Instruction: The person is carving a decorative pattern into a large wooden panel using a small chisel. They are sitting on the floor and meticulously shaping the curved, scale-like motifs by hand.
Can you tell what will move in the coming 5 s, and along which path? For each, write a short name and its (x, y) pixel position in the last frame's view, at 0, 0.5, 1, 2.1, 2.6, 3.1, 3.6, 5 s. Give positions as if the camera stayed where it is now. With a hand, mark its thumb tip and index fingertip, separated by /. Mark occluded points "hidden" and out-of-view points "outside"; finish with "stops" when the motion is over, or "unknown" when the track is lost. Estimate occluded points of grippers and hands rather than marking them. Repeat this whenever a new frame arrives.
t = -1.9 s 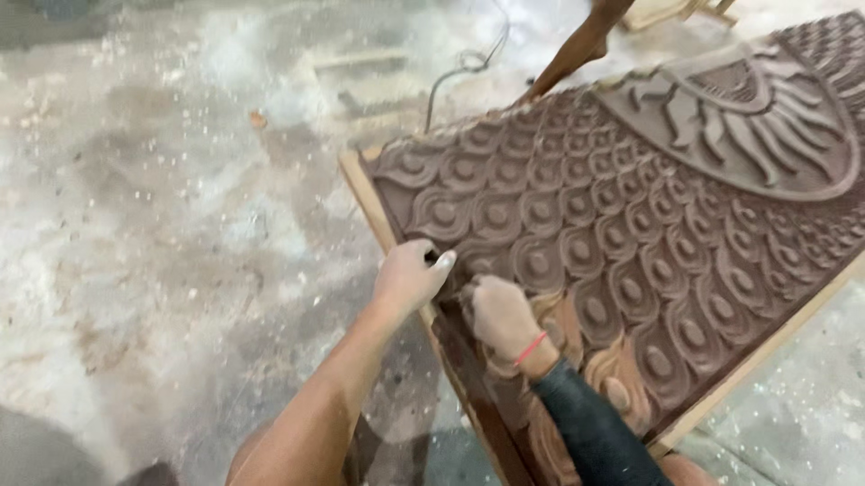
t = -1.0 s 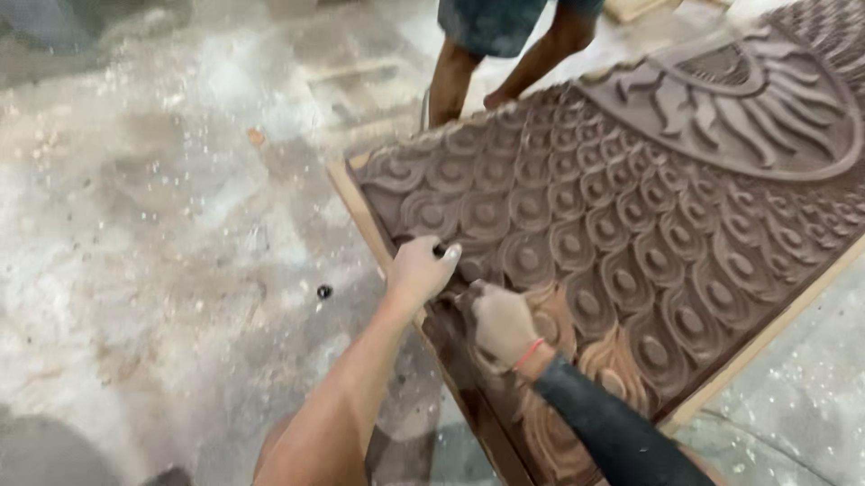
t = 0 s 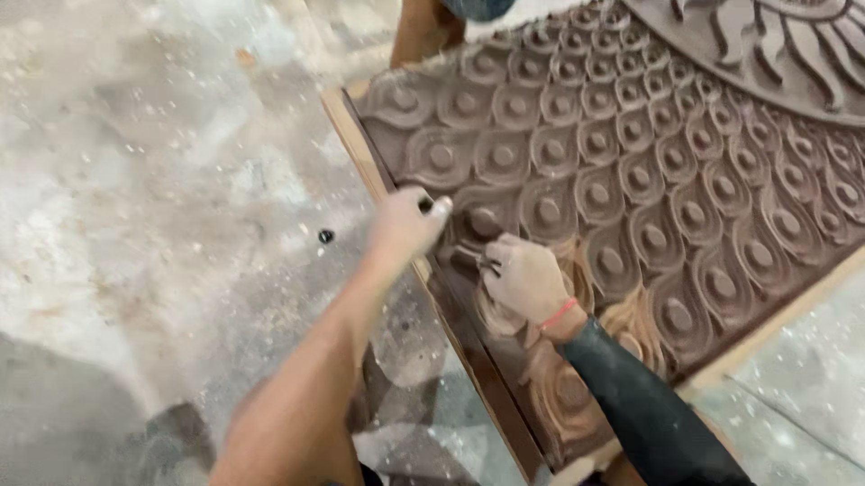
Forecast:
small folded piece of sandpaper: (482, 262) (469, 246) (473, 238) (491, 269) (491, 266) (463, 245) (448, 256) (485, 261)
left hand: (450, 200)/(429, 205) (458, 195)/(437, 208) (457, 194)/(434, 199) (453, 205)/(432, 215) (467, 206)/(446, 214) (462, 206)/(441, 216) (450, 203)/(430, 211) (461, 210)/(440, 221)
right hand: (482, 265)/(489, 259) (465, 258)/(468, 251) (473, 254)/(471, 240) (498, 272)/(493, 263) (505, 270)/(499, 263) (453, 258)/(451, 248) (449, 265)/(445, 258) (502, 269)/(496, 263)

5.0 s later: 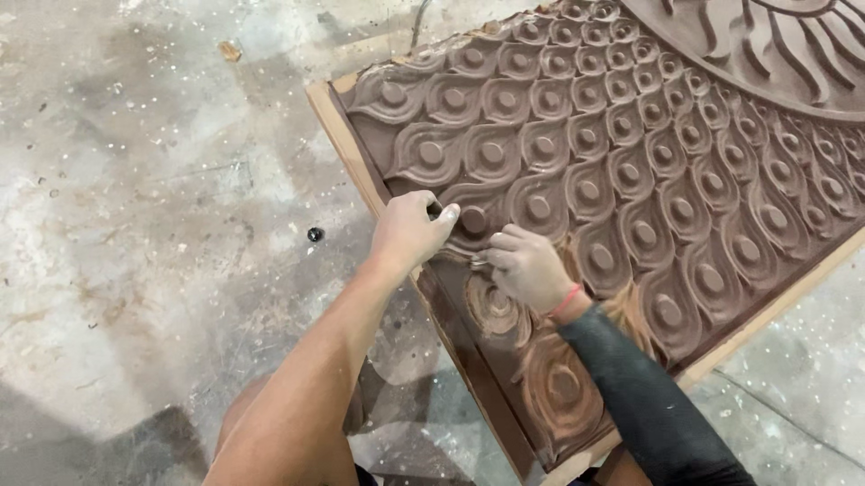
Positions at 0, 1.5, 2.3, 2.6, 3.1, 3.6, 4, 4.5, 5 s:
small folded piece of sandpaper: (481, 259) (455, 253) (513, 228) (519, 228) (463, 263) (480, 266) (480, 249) (475, 252) (474, 246)
left hand: (455, 209)/(436, 220) (445, 198)/(427, 214) (446, 205)/(430, 211) (530, 238)/(524, 228) (463, 267)/(460, 255) (481, 262)/(473, 257) (482, 245)/(470, 241) (471, 241)/(462, 240) (471, 236)/(458, 239)
right hand: (499, 266)/(493, 260) (451, 264)/(451, 253) (514, 224)/(516, 220) (531, 231)/(525, 212) (603, 273)/(607, 259) (595, 286)/(598, 269) (594, 302)/(600, 286) (592, 311)/(596, 293) (576, 332)/(581, 314)

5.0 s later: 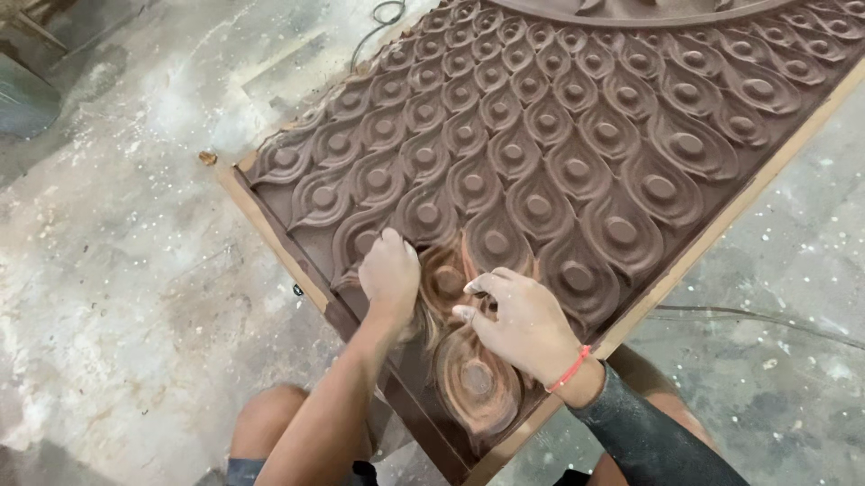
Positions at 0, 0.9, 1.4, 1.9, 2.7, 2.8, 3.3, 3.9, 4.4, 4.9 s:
small folded piece of sandpaper: (409, 248) (399, 247) (386, 267) (398, 257) (446, 212) (446, 217) (445, 229) (447, 226) (427, 250) (436, 241)
left hand: (402, 240)/(394, 246) (401, 244)/(389, 241) (393, 269)/(378, 265) (401, 267)/(398, 258) (411, 204)/(412, 204) (378, 190)/(383, 201) (359, 192)/(360, 204) (374, 203)/(376, 215) (375, 206)/(373, 217) (351, 196)/(352, 207)
right hand: (456, 310)/(468, 291) (466, 320)/(480, 300) (467, 317)/(484, 299) (435, 287)/(451, 264) (447, 211)/(448, 207) (443, 216)/(452, 214) (432, 231)/(461, 227) (429, 237)/(462, 239) (418, 243)/(448, 240) (424, 250)/(447, 238)

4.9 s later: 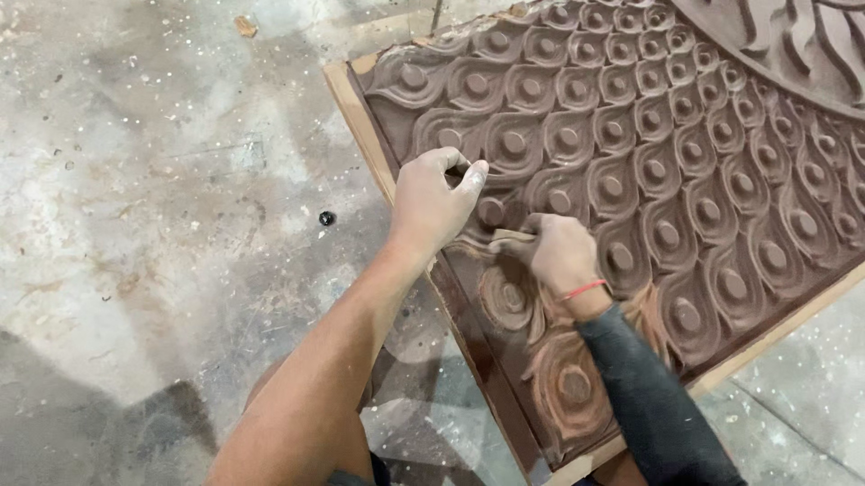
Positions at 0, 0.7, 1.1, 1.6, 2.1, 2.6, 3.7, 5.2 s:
small folded piece of sandpaper: (511, 239) (512, 245) (491, 237) (483, 237) (491, 234) (495, 227) (491, 224) (504, 185)
left hand: (482, 169)/(465, 179) (456, 176)/(443, 180) (470, 176)/(455, 181) (459, 173)/(447, 184) (482, 174)/(466, 185) (492, 173)/(472, 192) (479, 161)/(464, 176) (482, 168)/(469, 181)
right hand: (497, 244)/(520, 239) (511, 250)/(526, 245) (480, 242)/(507, 233) (480, 234)/(508, 230) (469, 238)/(496, 241) (480, 228)/(504, 219) (477, 214)/(501, 213) (508, 175)/(527, 198)

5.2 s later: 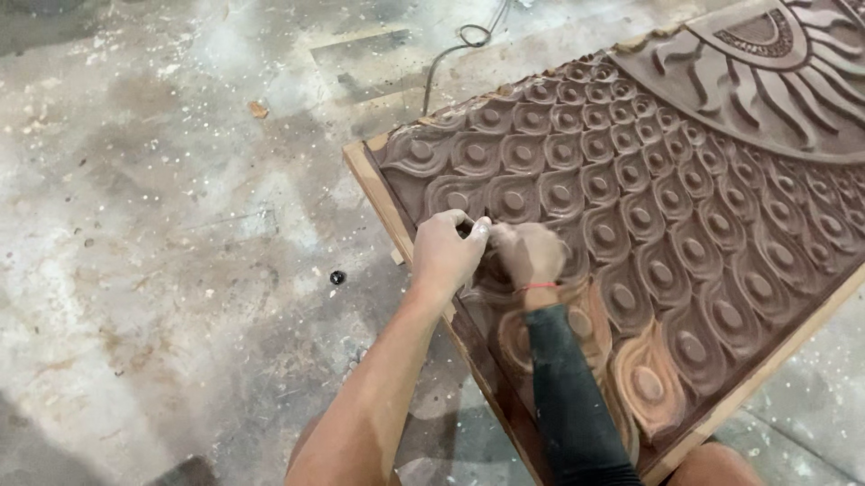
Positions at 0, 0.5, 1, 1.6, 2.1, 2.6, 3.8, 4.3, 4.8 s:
small folded piece of sandpaper: (499, 234) (548, 226) (545, 227) (555, 218) (507, 235) hidden (535, 260) (535, 233) (535, 248)
left hand: (486, 220)/(474, 231) (489, 220)/(473, 237) (494, 224)/(474, 237) (498, 224)/(480, 239) (493, 225)/(478, 237) (501, 222)/(486, 236) (522, 233)/(500, 240) (514, 238)/(495, 248) (518, 243)/(501, 250)
right hand: (502, 224)/(520, 244) (546, 213)/(564, 233) (534, 216)/(555, 236) (541, 212)/(562, 233) (497, 222)/(512, 234) (484, 241)/(496, 243) (524, 252)/(551, 259) (530, 232)/(558, 249) (531, 230)/(556, 243)

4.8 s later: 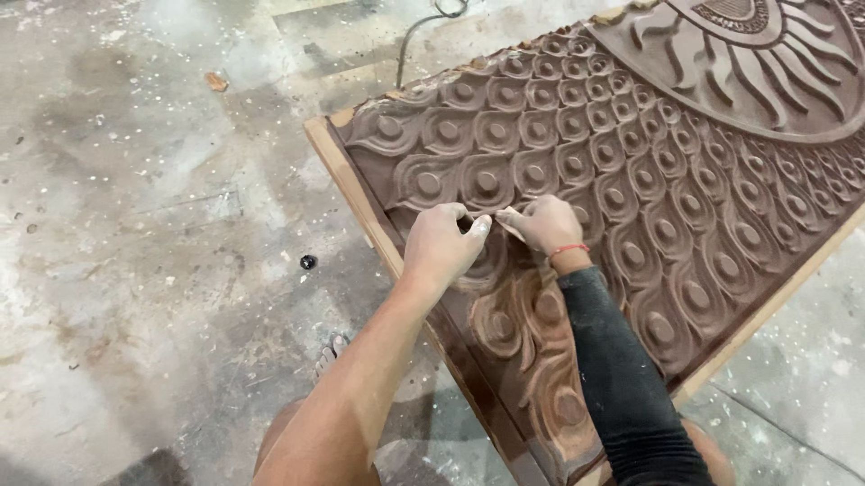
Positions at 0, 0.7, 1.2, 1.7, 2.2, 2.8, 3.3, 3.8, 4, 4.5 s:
small folded piece of sandpaper: (510, 223) (514, 257) (513, 245) (461, 263) (467, 256) hidden hidden hidden hidden hidden
left hand: (487, 219)/(472, 228) (489, 221)/(471, 231) (484, 215)/(464, 222) (460, 206)/(443, 218) (470, 207)/(454, 218) (473, 211)/(454, 221) (466, 210)/(450, 219) (473, 209)/(459, 220) (469, 208)/(455, 219) (462, 206)/(445, 216)
right hand: (504, 205)/(531, 216) (502, 254)/(530, 255) (500, 256)/(512, 250) (465, 274)/(454, 266) (468, 276)/(449, 265) (474, 267)/(460, 257) (473, 256)/(460, 236) (455, 249)/(462, 235) (447, 243)/(457, 231) (460, 239)/(474, 235)

